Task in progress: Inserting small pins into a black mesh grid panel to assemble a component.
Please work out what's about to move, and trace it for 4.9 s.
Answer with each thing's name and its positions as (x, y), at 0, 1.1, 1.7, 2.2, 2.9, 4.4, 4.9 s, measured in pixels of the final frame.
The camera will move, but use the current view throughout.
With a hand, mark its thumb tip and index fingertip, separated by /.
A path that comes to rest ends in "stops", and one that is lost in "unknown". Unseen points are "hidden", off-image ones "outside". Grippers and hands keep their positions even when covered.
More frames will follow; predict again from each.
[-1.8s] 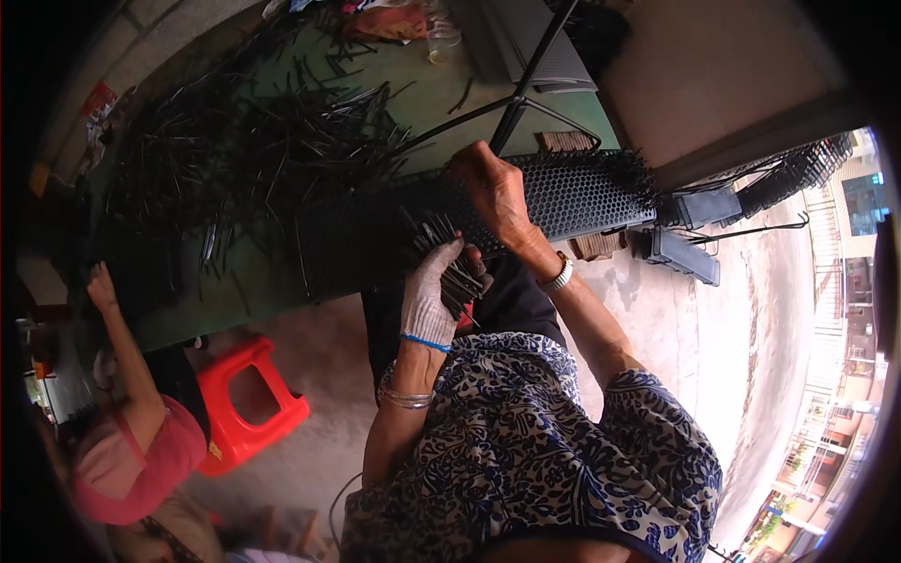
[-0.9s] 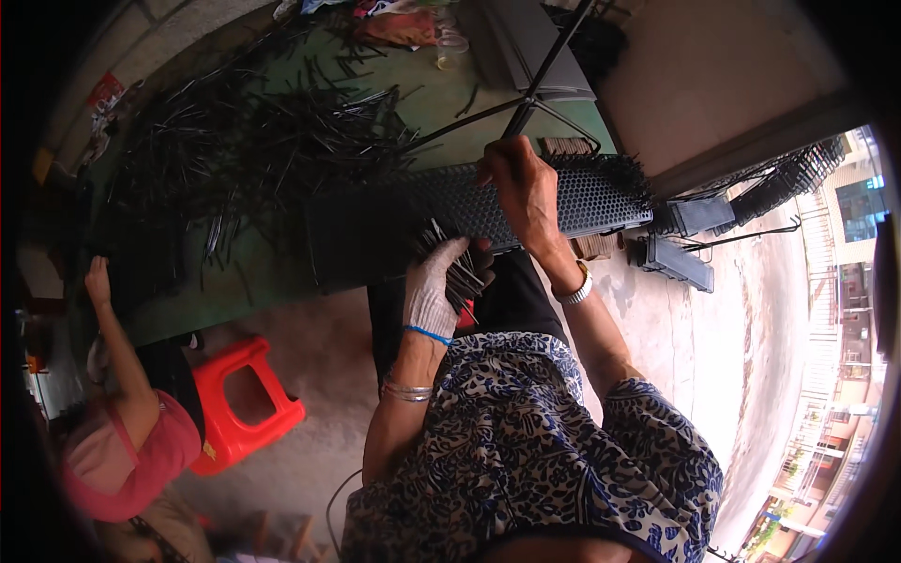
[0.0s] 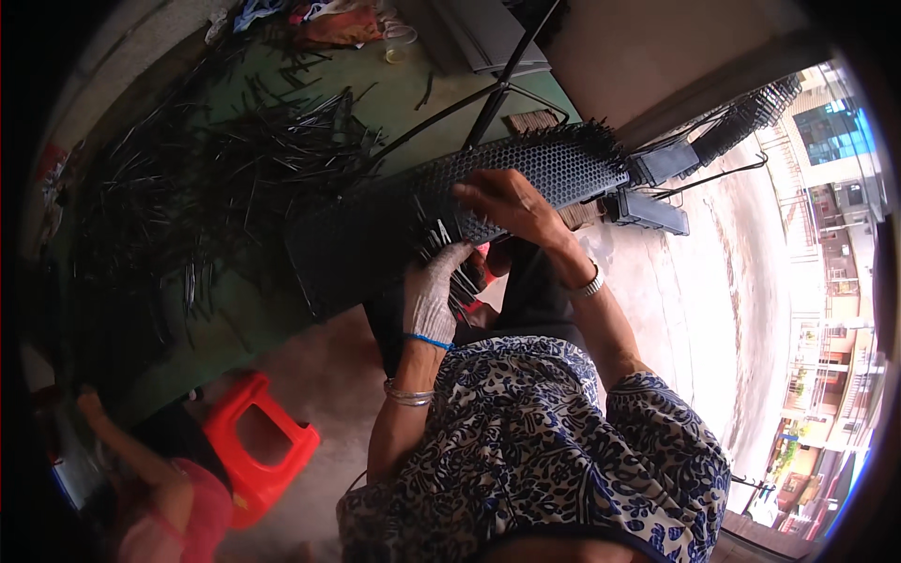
bundle of thin black pins: (450, 262) (457, 251) (472, 262) (471, 255) (476, 254) (471, 247) (475, 254)
left hand: (467, 241)/(471, 241) (478, 247)/(475, 236) (496, 246)/(494, 240) (494, 238)/(495, 243) (503, 248)/(500, 249) (485, 227)/(487, 220) (479, 226)/(494, 226)
right hand: (461, 191)/(465, 187) (440, 150)/(437, 142) (470, 190)/(465, 186) (477, 133)/(478, 129) (466, 186)/(462, 179) (486, 198)/(481, 196) (493, 191)/(485, 195)

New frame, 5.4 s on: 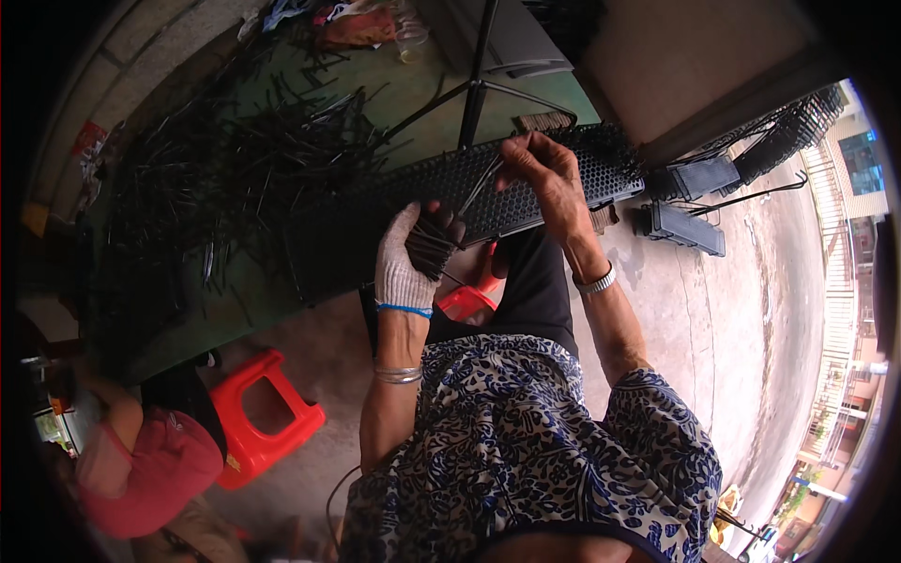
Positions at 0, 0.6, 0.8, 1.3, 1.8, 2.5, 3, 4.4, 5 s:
bundle of thin black pins: (432, 246) (456, 250) (456, 250) (450, 250) (444, 255) (451, 253) (460, 246) (453, 244) (446, 257)
left hand: (415, 203)/(430, 208) (441, 215)/(457, 213) (444, 218)/(456, 214) (444, 217)/(458, 232) (447, 220)/(456, 228) (454, 218)/(463, 230) (480, 226)/(482, 220) (466, 219)/(471, 225) (459, 233)/(467, 236)
right hand: (503, 148)/(501, 157) (486, 130)/(488, 126) (488, 127)/(487, 122) (480, 134)/(475, 130) (475, 136)/(473, 134) (465, 153)/(463, 146) (475, 195)/(471, 190) (511, 127)/(507, 127) (497, 131)/(496, 128)

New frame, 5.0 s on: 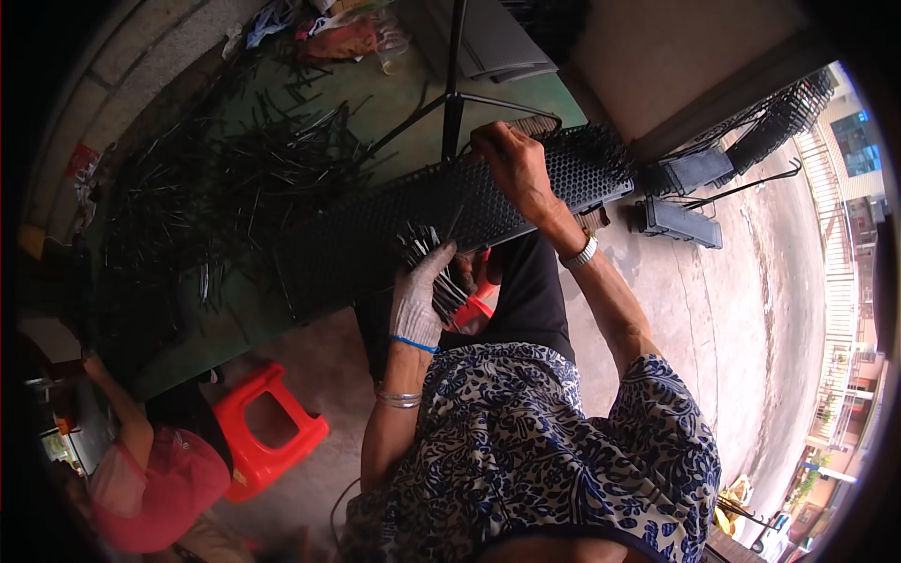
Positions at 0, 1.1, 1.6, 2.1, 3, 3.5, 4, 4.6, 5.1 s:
bundle of thin black pins: (435, 270) (447, 270) (443, 275) (437, 276) (441, 278) (442, 273) (458, 265) stops
left hand: (447, 245)/(455, 248) (458, 242)/(463, 245) (453, 248)/(459, 249) (448, 250)/(456, 252) (452, 257)/(461, 258) (456, 252)/(463, 254) (461, 236)/(469, 237) (463, 227)/(473, 225) (456, 225)/(467, 224)
right hand: (481, 140)/(479, 137) (478, 164)/(474, 156) (468, 169)/(462, 154) (478, 170)/(463, 151) (475, 159)/(479, 145) (494, 161)/(492, 170) (501, 142)/(504, 135) (475, 162)/(480, 148) (499, 174)/(496, 172)

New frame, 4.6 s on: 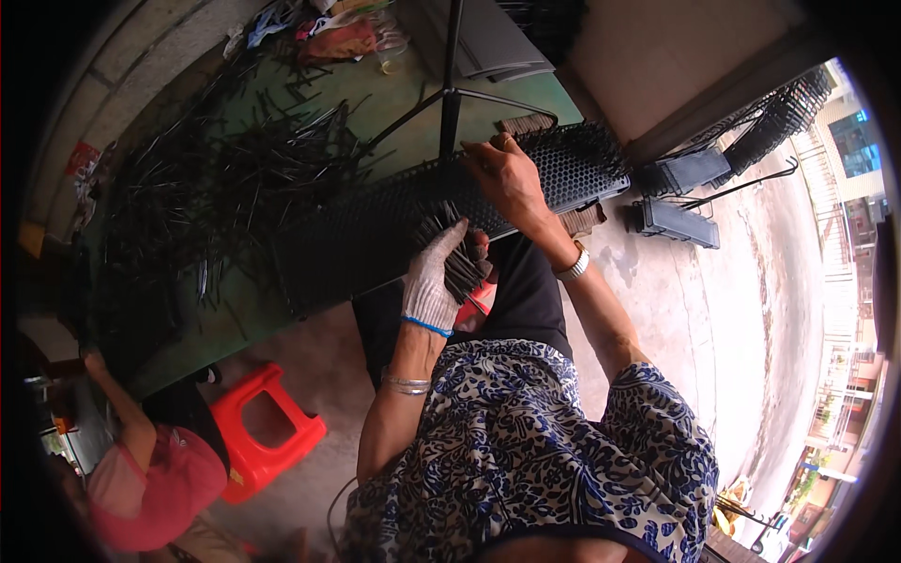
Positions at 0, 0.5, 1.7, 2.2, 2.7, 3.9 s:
right hand: (469, 159)/(474, 145) (492, 170)/(489, 168) (505, 168)/(505, 165) (494, 131)/(498, 128) (479, 156)/(485, 140) (499, 138)/(500, 131)

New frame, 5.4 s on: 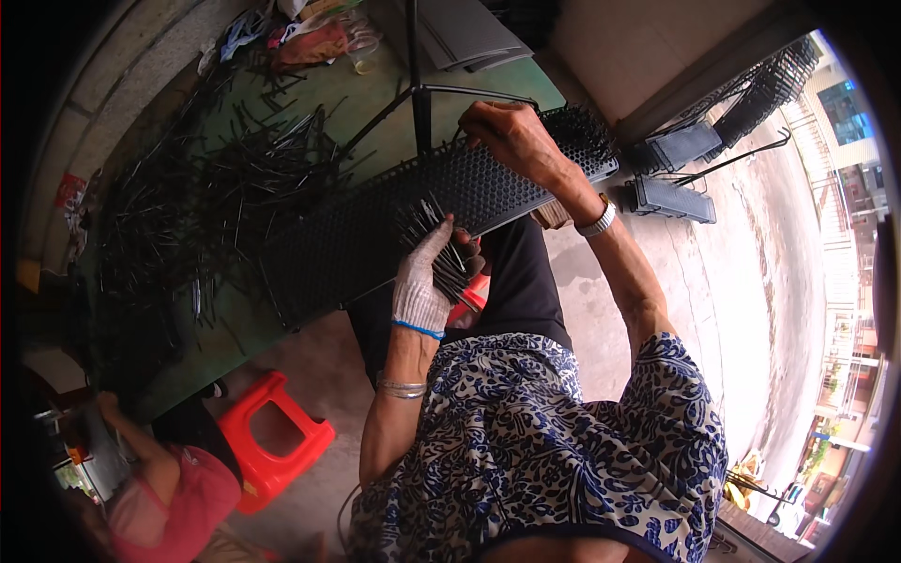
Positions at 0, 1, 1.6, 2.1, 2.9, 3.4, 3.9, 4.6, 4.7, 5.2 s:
bundle of thin black pins: (441, 252) (442, 252) (456, 245) (456, 244) (453, 247) (455, 248) (456, 250) (450, 238) (451, 237) (462, 243)
left hand: (443, 220)/(454, 222) (443, 223)/(451, 221) (476, 223)/(480, 220) (476, 218)/(487, 217) (467, 222)/(470, 222) (460, 223)/(467, 220) (461, 223)/(471, 221) (455, 212)/(466, 212) (456, 210)/(466, 213) (470, 213)/(479, 212)
right hand: (470, 127)/(470, 124) (454, 141)/(445, 125) (473, 201)/(468, 195) (476, 202)/(480, 206) (509, 148)/(504, 150) (495, 118)/(493, 116) (490, 119)/(486, 117) (461, 140)/(456, 132) (464, 139)/(457, 128) (479, 190)/(477, 192)

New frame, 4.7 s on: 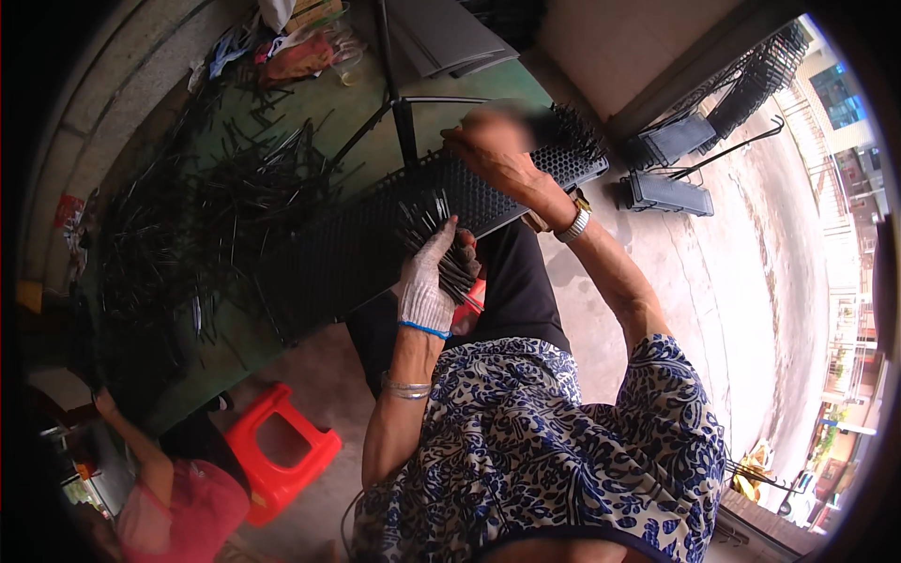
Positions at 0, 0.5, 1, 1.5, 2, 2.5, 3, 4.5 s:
bundle of thin black pins: (441, 246) (452, 252) (453, 250) (456, 246) (453, 247) (460, 251) (472, 254) (505, 241)
left hand: (445, 219)/(455, 222) (459, 221)/(468, 220) (456, 216)/(463, 218) (456, 219)/(466, 220) (460, 220)/(466, 221) (465, 221)/(474, 224) (488, 229)/(491, 229) (513, 214)/(523, 218)
right hand: (450, 147)/(444, 136) (466, 198)/(464, 200) (509, 125)/(506, 124) (496, 121)/(496, 122) (488, 128)/(488, 126) (475, 180)/(472, 175) (502, 196)/(497, 208) (551, 145)/(551, 132)

